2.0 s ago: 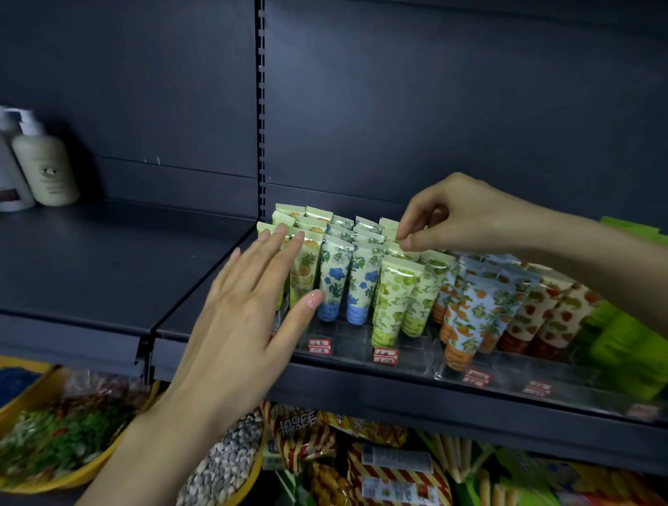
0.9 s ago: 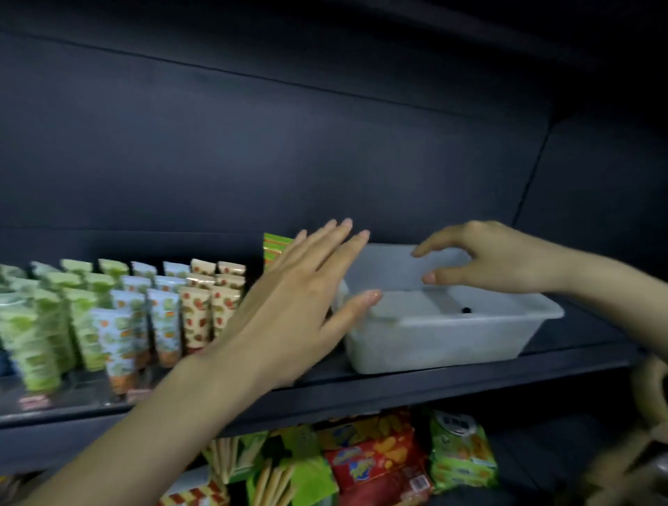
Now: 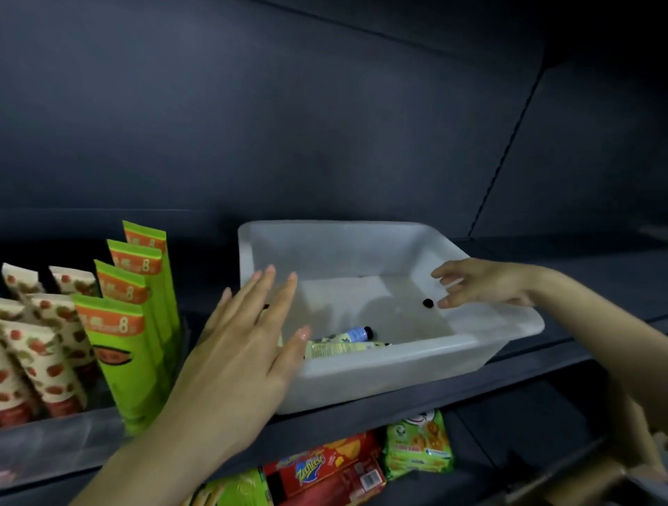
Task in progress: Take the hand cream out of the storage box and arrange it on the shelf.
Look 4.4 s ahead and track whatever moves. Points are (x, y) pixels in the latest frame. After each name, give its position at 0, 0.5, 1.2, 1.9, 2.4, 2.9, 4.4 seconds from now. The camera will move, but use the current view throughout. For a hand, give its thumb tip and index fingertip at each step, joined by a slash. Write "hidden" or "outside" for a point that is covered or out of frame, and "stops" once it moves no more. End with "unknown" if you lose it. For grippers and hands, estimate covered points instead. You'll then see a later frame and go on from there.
green fruit-print hand cream tube: hidden (459, 361) (473, 368) (447, 318) (443, 263) (402, 275) outside
beige strawberry hand cream tube: hidden (417, 371) (425, 356) (434, 341) (424, 274) (373, 286) outside
left hand: (304, 335)/(293, 255) (322, 351)/(296, 300) (322, 347)/(282, 311) (318, 327)/(285, 277) (318, 303)/(288, 254) (344, 221)/(371, 261) unknown
right hand: (436, 308)/(430, 277) (432, 309)/(424, 291) (420, 352)/(447, 390) (427, 333)/(430, 346) (421, 247)/(407, 281) (380, 247)/(346, 291) unknown

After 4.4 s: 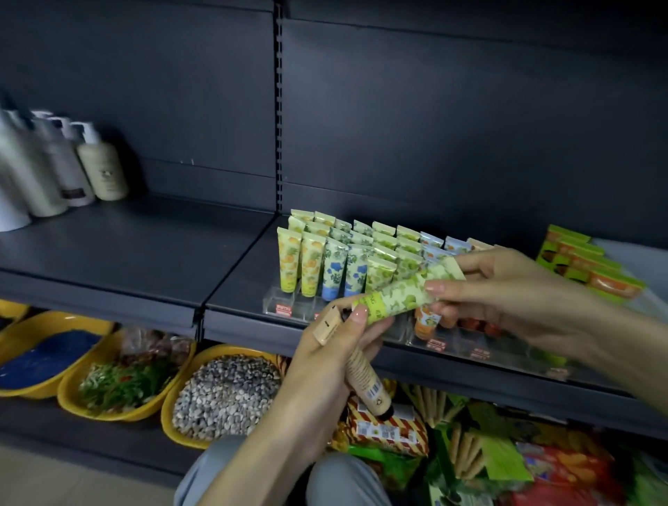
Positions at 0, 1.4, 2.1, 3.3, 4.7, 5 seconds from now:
beige strawberry hand cream tube: (357, 367) (328, 368) (312, 356) (334, 310) (534, 298) (497, 304)
left hand: (367, 311)/(379, 300) (329, 317)/(350, 303) (311, 301)/(334, 289) (326, 255)/(355, 251) (487, 395)/(459, 366) (494, 384)/(459, 358)
right hand: (424, 299)/(415, 294) (412, 268)/(428, 272) (399, 267)/(414, 267) (346, 348)/(355, 322) (529, 300)/(543, 297) (494, 301)/(497, 283)

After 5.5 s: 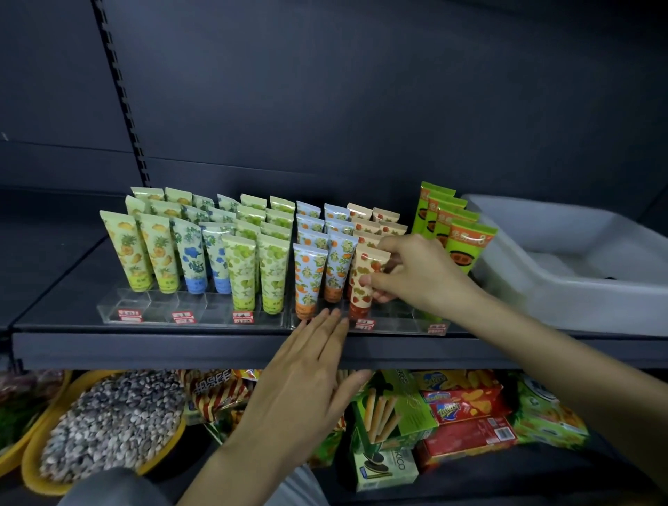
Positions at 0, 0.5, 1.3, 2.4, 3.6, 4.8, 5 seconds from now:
blueberry-print hand cream tube: hidden hidden hidden (556, 283) (536, 273) (662, 162) outside
yellow pineapple hand cream tube: hidden hidden hidden hidden (566, 290) (665, 204) (647, 179)
left hand: (363, 361)/(340, 330) (372, 369)/(352, 300) outside/(597, 229) (581, 244)/(525, 210) (584, 243)/(526, 212) (655, 198)/(578, 170) outside/(587, 167)
right hand: (360, 279)/(370, 273) (360, 278)/(373, 264) (642, 259)/(634, 252) (532, 269)/(531, 294) (557, 300)/(536, 297) (664, 184)/(611, 191) outside/(600, 151)

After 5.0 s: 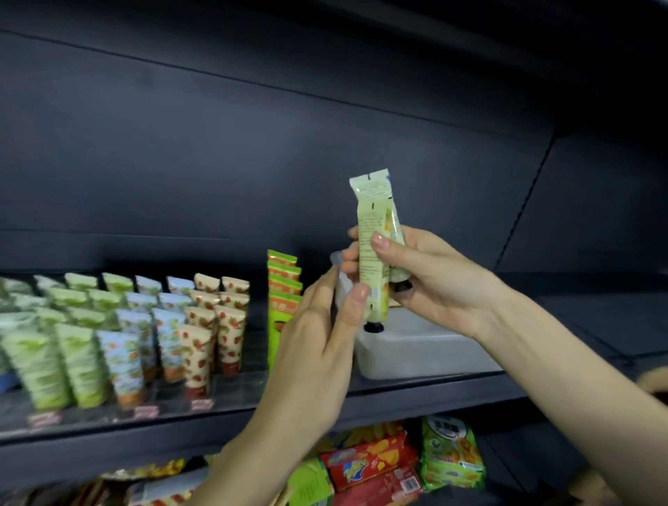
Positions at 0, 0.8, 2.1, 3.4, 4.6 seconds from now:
blueberry-print hand cream tube: (384, 222) outside outside outside outside
yellow pineapple hand cream tube: (374, 263) hidden outside outside outside
left hand: (363, 279)/(351, 247) outside outside outside outside
right hand: (374, 240)/(346, 238) outside outside outside outside

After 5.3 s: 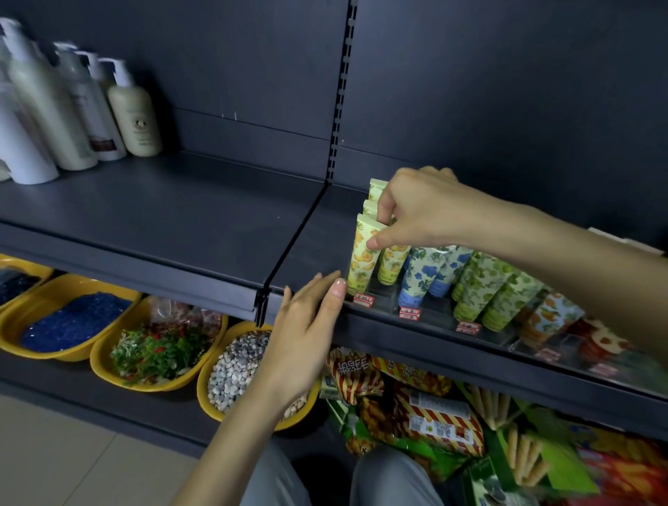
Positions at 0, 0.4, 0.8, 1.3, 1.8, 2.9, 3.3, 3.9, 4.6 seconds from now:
yellow pineapple hand cream tube: (364, 255) (404, 272) stops
left hand: (341, 283)/(346, 259) (520, 188)/(468, 127) outside outside outside outside outside outside outside
right hand: (360, 241)/(379, 224) (529, 204)/(505, 160) outside outside outside outside outside outside outside

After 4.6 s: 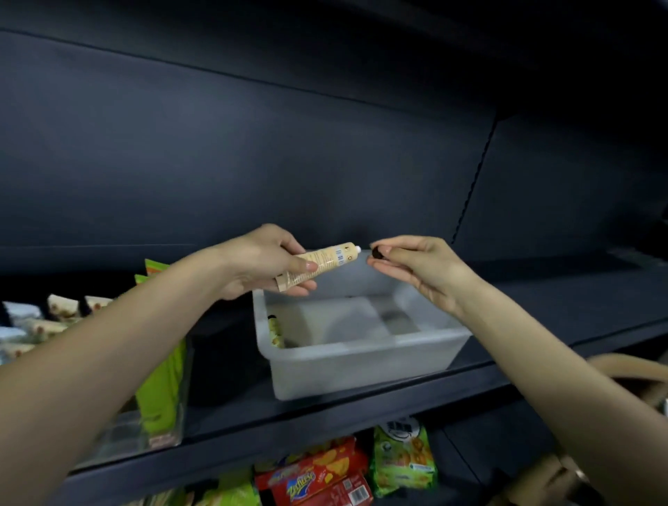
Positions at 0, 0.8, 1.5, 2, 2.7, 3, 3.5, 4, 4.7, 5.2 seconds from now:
beige strawberry hand cream tube with white nozzle: (317, 264) (171, 273) outside outside outside outside outside outside outside outside
small black cap: (377, 252) (254, 241) outside outside outside outside outside outside (21, 269) outside
left hand: (315, 269)/(313, 266) (144, 285)/(159, 280) outside outside outside outside outside outside outside outside
right hand: (382, 252)/(374, 247) (250, 254)/(240, 228) outside outside outside outside outside outside outside/(0, 285) outside

